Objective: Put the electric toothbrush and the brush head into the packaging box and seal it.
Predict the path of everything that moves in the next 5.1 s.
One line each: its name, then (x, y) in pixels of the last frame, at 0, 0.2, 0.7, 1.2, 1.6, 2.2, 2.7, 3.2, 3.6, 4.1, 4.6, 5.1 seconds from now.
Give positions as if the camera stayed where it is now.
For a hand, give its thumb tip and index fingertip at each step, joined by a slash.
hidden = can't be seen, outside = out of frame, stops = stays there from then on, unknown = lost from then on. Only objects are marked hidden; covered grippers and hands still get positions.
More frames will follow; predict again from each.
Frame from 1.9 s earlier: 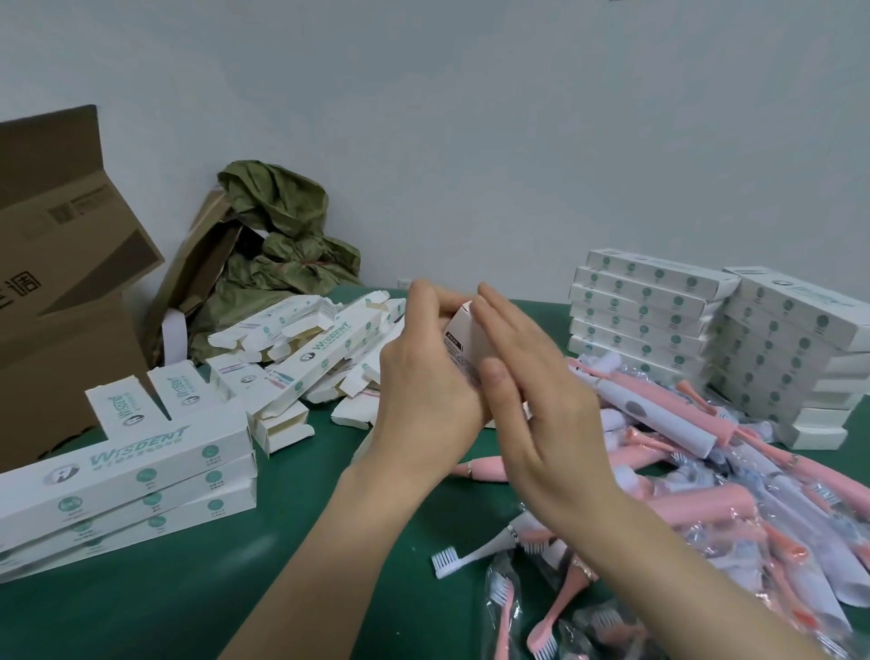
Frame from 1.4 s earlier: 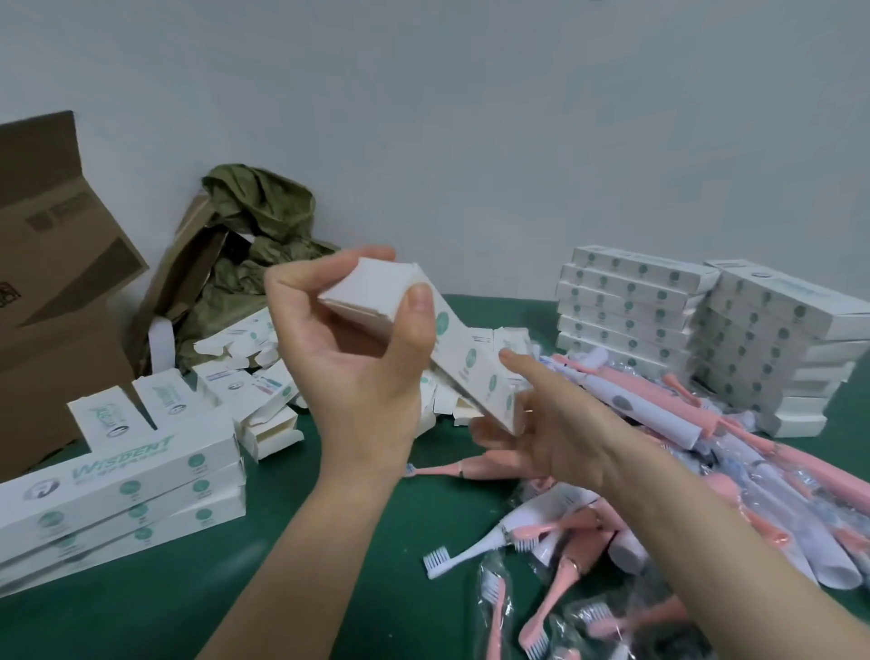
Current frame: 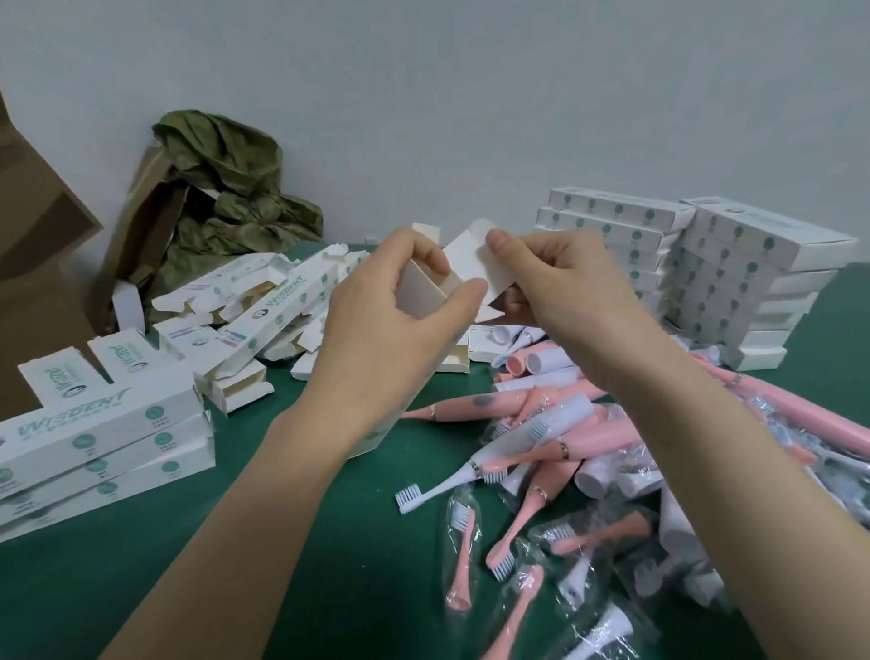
white Wisdent toothbrush box: (415, 333) (423, 309) (363, 330) (363, 340) (347, 357) (346, 360) (352, 356) (348, 349) (357, 361) (360, 357) stops
pink electric toothbrush: (473, 407) (473, 407) (464, 409) (522, 325) (554, 234) (447, 312) (431, 323) (424, 326) hidden hidden hidden hidden
wrapped pink brush head: hidden hidden (477, 436) (477, 436) (477, 436) (477, 436) (477, 436) (469, 385) (476, 302) (435, 304) (436, 330) hidden
wrapped pink brush head: (462, 555) (462, 555) (462, 555) (462, 555) (462, 555) (462, 555) (462, 555) (462, 555) (462, 555) (462, 555) (462, 555) (435, 463)
left hand: (488, 279)/(457, 274) (497, 305)/(455, 255) (412, 276)/(405, 254) (447, 318)/(424, 264) (443, 313)/(421, 273) (441, 344)/(421, 285) (444, 338)/(420, 279) (443, 344)/(414, 270) (462, 364)/(440, 282) (454, 349)/(422, 267) (454, 339)/(419, 257) (458, 343)/(417, 259)
right hand: (489, 230)/(468, 275) (490, 220)/(463, 270) (533, 392)/(519, 394) (578, 282)/(566, 270) (660, 204)/(653, 179) (493, 280)/(492, 274) (480, 407)/(459, 413) (453, 382)/(454, 391) (492, 291)/(489, 295) (453, 300)/(425, 309) (464, 350)/(451, 353) (454, 468)/(440, 455)

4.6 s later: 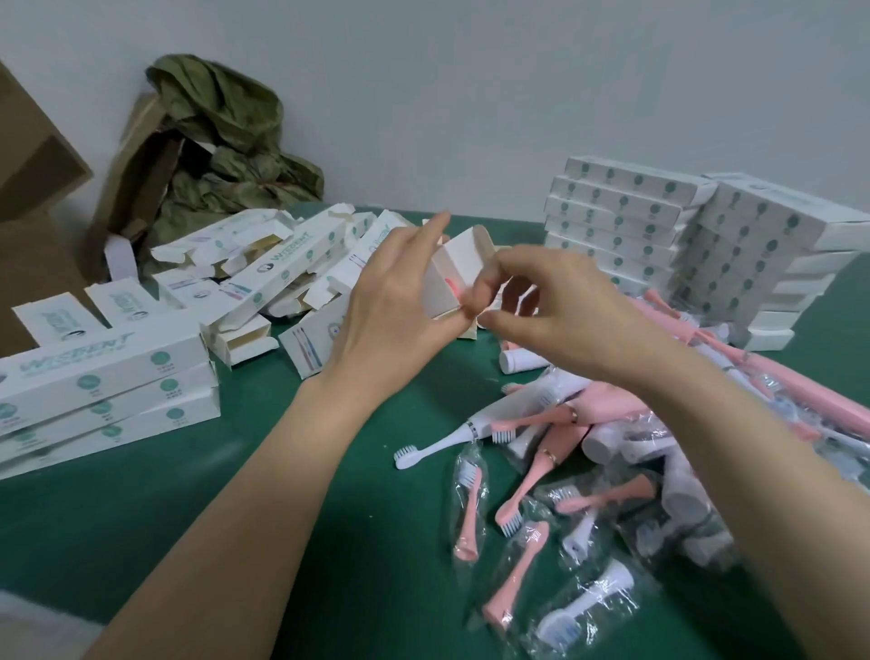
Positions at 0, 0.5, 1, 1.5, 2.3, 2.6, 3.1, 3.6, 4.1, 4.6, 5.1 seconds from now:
white Wisdent toothbrush box: (374, 313) (383, 315) (381, 301) (374, 296) (427, 275) (478, 229) (483, 237) (459, 261) (443, 270) (59, 194) outside
wrapped pink brush head: (469, 510) (448, 422) (487, 262) (454, 237) (469, 282) (453, 273) hidden hidden hidden hidden hidden
left hand: (469, 302)/(438, 214) (473, 306)/(436, 216) (483, 304)/(439, 210) (471, 309)/(434, 212) (514, 329)/(454, 195) (477, 267)/(444, 228) (499, 302)/(443, 198) (482, 317)/(461, 249) (485, 311)/(459, 237) (287, 248)/(273, 180) (135, 363)/(104, 332)
right hand: (481, 312)/(469, 314) (465, 429)/(451, 416) (514, 277)/(505, 294) (458, 238)/(482, 222) (504, 239)/(491, 224) (497, 225)/(485, 206) (483, 240)/(463, 186) (503, 240)/(500, 193) (498, 241)/(504, 194) (498, 242)/(486, 217) (465, 350)/(461, 356)

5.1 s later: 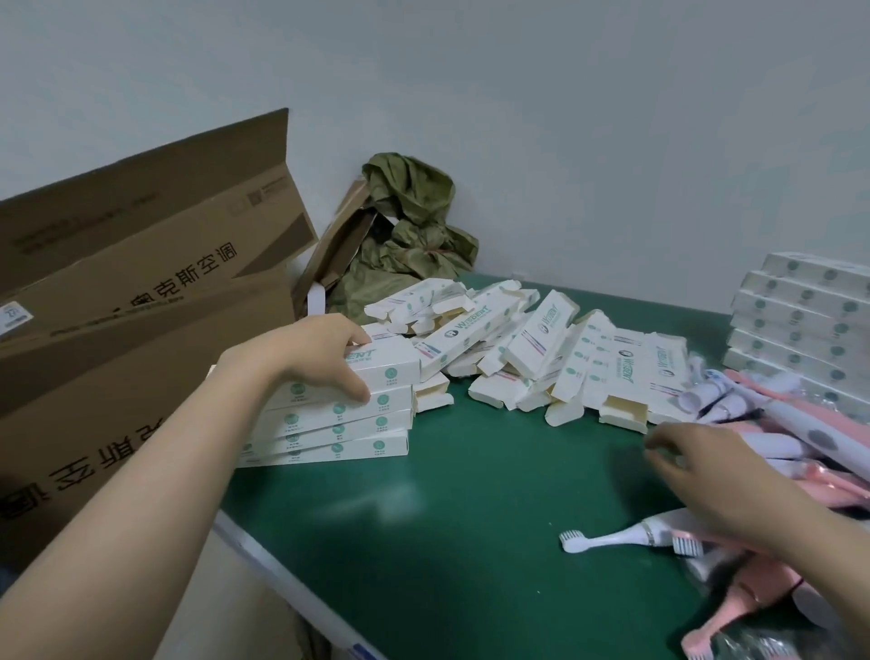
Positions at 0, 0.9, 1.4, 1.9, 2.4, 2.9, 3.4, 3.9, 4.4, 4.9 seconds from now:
white Wisdent toothbrush box: (319, 374) (446, 367) stops
white Wisdent toothbrush box: (541, 333) (607, 357) (668, 348) (646, 294) (726, 307) (671, 348) (657, 356) (654, 361) (635, 313) (683, 340)
left hand: (373, 398)/(353, 370) (622, 383)/(648, 360) (605, 400)/(649, 378) (717, 321)/(680, 229) (770, 331)/(765, 297) (742, 375)/(717, 293) (735, 378)/(703, 308) (735, 383)/(698, 312) (653, 310)/(579, 273) (651, 351)/(620, 303)
right hand: (647, 444)/(639, 449) (675, 359)/(657, 402) (681, 362)/(654, 362) (667, 342)/(620, 365) (797, 300)/(750, 259) (738, 334)/(711, 282) (727, 346)/(708, 285) (713, 352)/(702, 294) (794, 314)/(765, 342) (790, 340)/(790, 339)

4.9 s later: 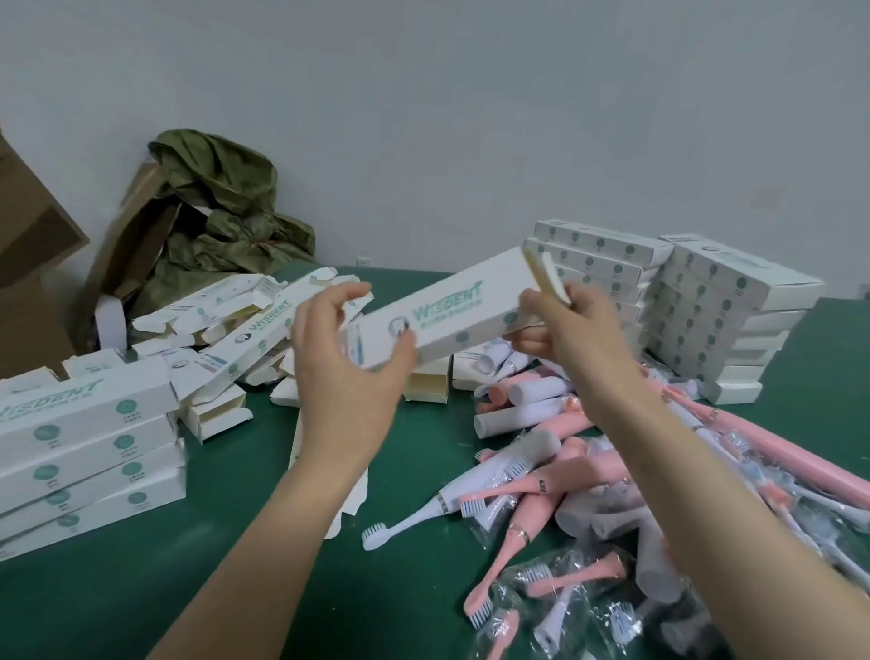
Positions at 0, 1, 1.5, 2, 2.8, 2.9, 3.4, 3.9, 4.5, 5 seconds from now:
white Wisdent toothbrush box: (449, 310) (367, 375) (337, 383) (312, 413) (338, 415) (337, 415) (332, 409) (332, 410) (328, 409) (328, 416)
white electric toothbrush: (472, 486) (472, 486) (472, 486) (514, 368) (515, 298) (492, 305) hidden hidden hidden hidden
wrapped white brush head: hidden outside outside outside outside outside outside outside outside (475, 543)
wrapped pink brush head: (502, 636) (502, 636) (502, 636) (502, 636) (502, 636) (502, 636) (502, 636) (502, 636) (502, 636) (434, 531)
pink electric toothbrush: (526, 523) (526, 523) (526, 523) (526, 523) (526, 523) (526, 523) (526, 523) (526, 523) (526, 523) (544, 502)
pink electric toothbrush: (567, 476) (567, 476) (567, 476) (567, 476) (567, 476) (567, 476) (567, 476) (567, 476) (567, 476) (580, 457)
left hand: (408, 328)/(370, 282) (468, 318)/(435, 321) (418, 353)/(402, 291) (420, 379)/(410, 327) (459, 389)/(444, 325) (455, 385)/(442, 326) (446, 382)/(435, 322) (443, 381)/(434, 325) (437, 377)/(426, 319) (439, 379)/(426, 322)
right hand: (522, 297)/(523, 296) (459, 331)/(445, 336) (549, 434)/(524, 415) (556, 313)/(543, 292) (580, 269)/(598, 232) (552, 269)/(574, 231) (481, 317)/(466, 318) (493, 383)/(475, 369) outside/(423, 537) (457, 561)/(431, 478)

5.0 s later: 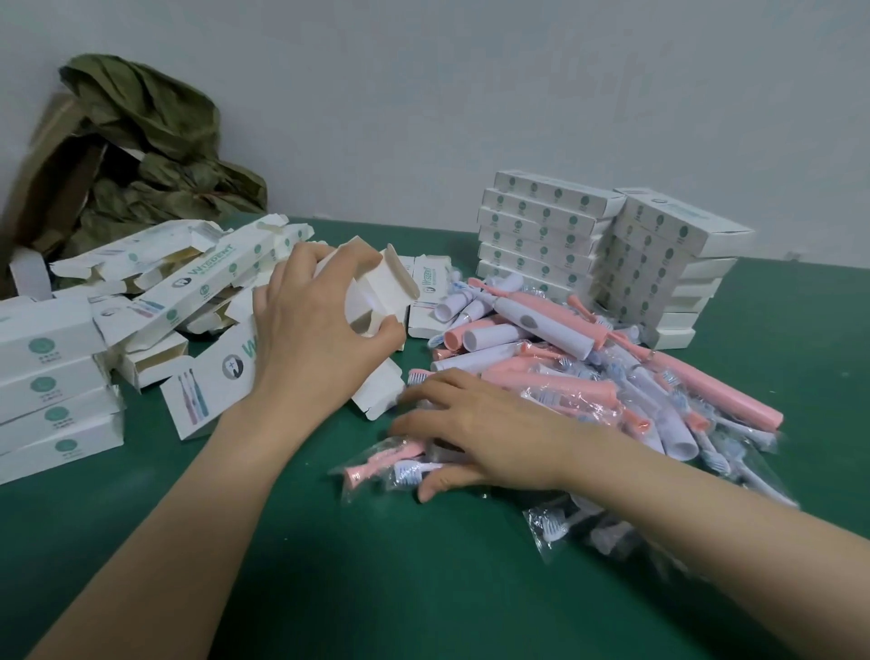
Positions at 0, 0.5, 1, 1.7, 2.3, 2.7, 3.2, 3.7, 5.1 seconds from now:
white Wisdent toothbrush box: (272, 351) (264, 345) (282, 338) (286, 339) (288, 350) (292, 348) (293, 345) (280, 338) (329, 314)
wrapped white brush head: (424, 471) (455, 309) (428, 252) (391, 278) hidden hidden hidden hidden hidden
wrapped white brush head: (495, 530) (495, 530) (495, 530) (495, 530) (463, 425) (467, 274) (423, 283) (387, 266) hidden
wrapped pink brush head: (385, 463) (375, 430) stops
pink electric toothbrush: (489, 429) (442, 418) stops
pink electric toothbrush: (523, 382) (490, 370) stops
left hand: (389, 314)/(376, 258) (389, 317)/(381, 261) (409, 321)/(393, 250) (406, 318)/(368, 223) (405, 329)/(372, 236) (411, 337)/(372, 249) (420, 345)/(386, 246) (410, 327)/(373, 229) (398, 346)/(382, 269)
right hand: (407, 489)/(383, 415) (442, 336)/(458, 334) (437, 244)/(448, 230) (444, 287)/(407, 262) (454, 450)/(469, 404) (449, 291)/(453, 310) (451, 283)/(440, 280) (418, 267)/(414, 261) (431, 284)/(423, 317)

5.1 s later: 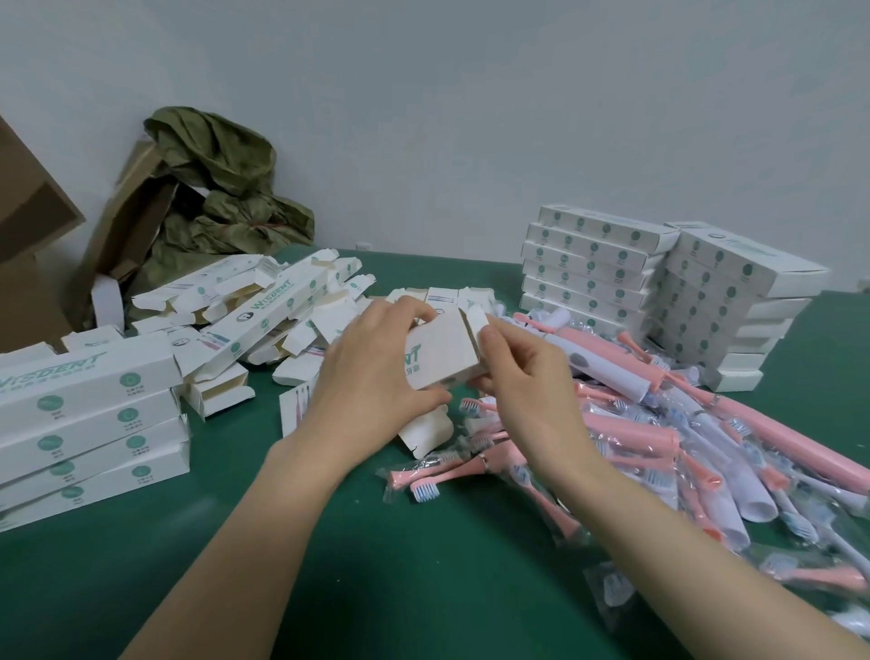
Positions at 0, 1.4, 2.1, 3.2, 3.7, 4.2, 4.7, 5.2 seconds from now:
white Wisdent toothbrush box: (394, 365) outside outside (17, 342) stops
white Wisdent toothbrush box: (421, 425) (421, 425) (421, 425) (412, 269) (388, 299) (421, 299) (454, 316) (386, 301)
left hand: (450, 388)/(436, 313) (183, 313)/(192, 249) (109, 379)/(131, 300) (427, 342)/(460, 285) (412, 274)/(388, 272) (443, 341)/(436, 265) (412, 368)/(365, 248) (416, 335)/(395, 266)
right hand: (486, 328)/(476, 361) (465, 396)/(453, 407) (466, 400)/(453, 420) (470, 328)/(478, 295) (458, 398)/(468, 351) (444, 333)/(441, 317) (519, 309)/(517, 320) (509, 285)/(499, 302)

